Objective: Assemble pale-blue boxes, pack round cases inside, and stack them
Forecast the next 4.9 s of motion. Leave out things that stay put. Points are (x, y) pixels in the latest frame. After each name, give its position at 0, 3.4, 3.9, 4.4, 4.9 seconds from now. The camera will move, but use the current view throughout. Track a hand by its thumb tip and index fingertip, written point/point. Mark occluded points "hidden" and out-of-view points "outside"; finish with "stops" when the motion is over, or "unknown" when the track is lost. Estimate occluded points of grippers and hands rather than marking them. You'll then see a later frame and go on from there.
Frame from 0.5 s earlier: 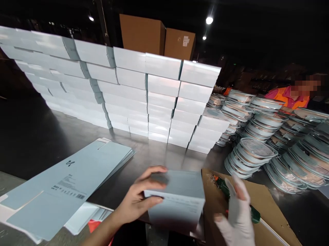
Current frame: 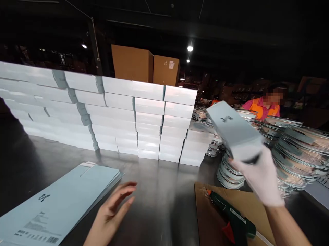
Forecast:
green hot glue gun: (231, 215) (257, 236) outside outside (235, 218)
pale-blue box: (235, 130) (202, 126) stops
pale-blue box: (57, 204) outside outside outside outside
left hand: (133, 196)/(135, 191) outside/(149, 242) outside/(163, 242) outside outside
right hand: (223, 148)/(238, 132) outside/(230, 236) outside outside outside/(224, 218)

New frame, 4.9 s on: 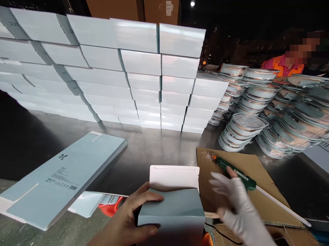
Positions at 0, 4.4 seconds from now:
right hand: (221, 206)/(225, 175) (213, 160)/(216, 141)

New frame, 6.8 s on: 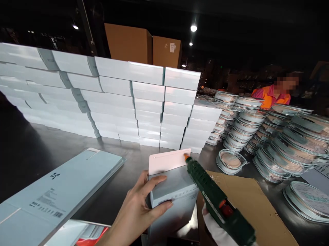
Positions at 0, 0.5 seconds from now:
left hand: (167, 199)/(167, 179) (154, 205)/(160, 183)

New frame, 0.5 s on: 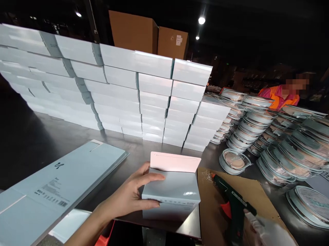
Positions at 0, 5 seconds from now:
pale-blue box: (172, 190) (221, 97)
pale-blue box: (57, 183) (167, 224)
left hand: (159, 201)/(164, 180) outside/(164, 212)

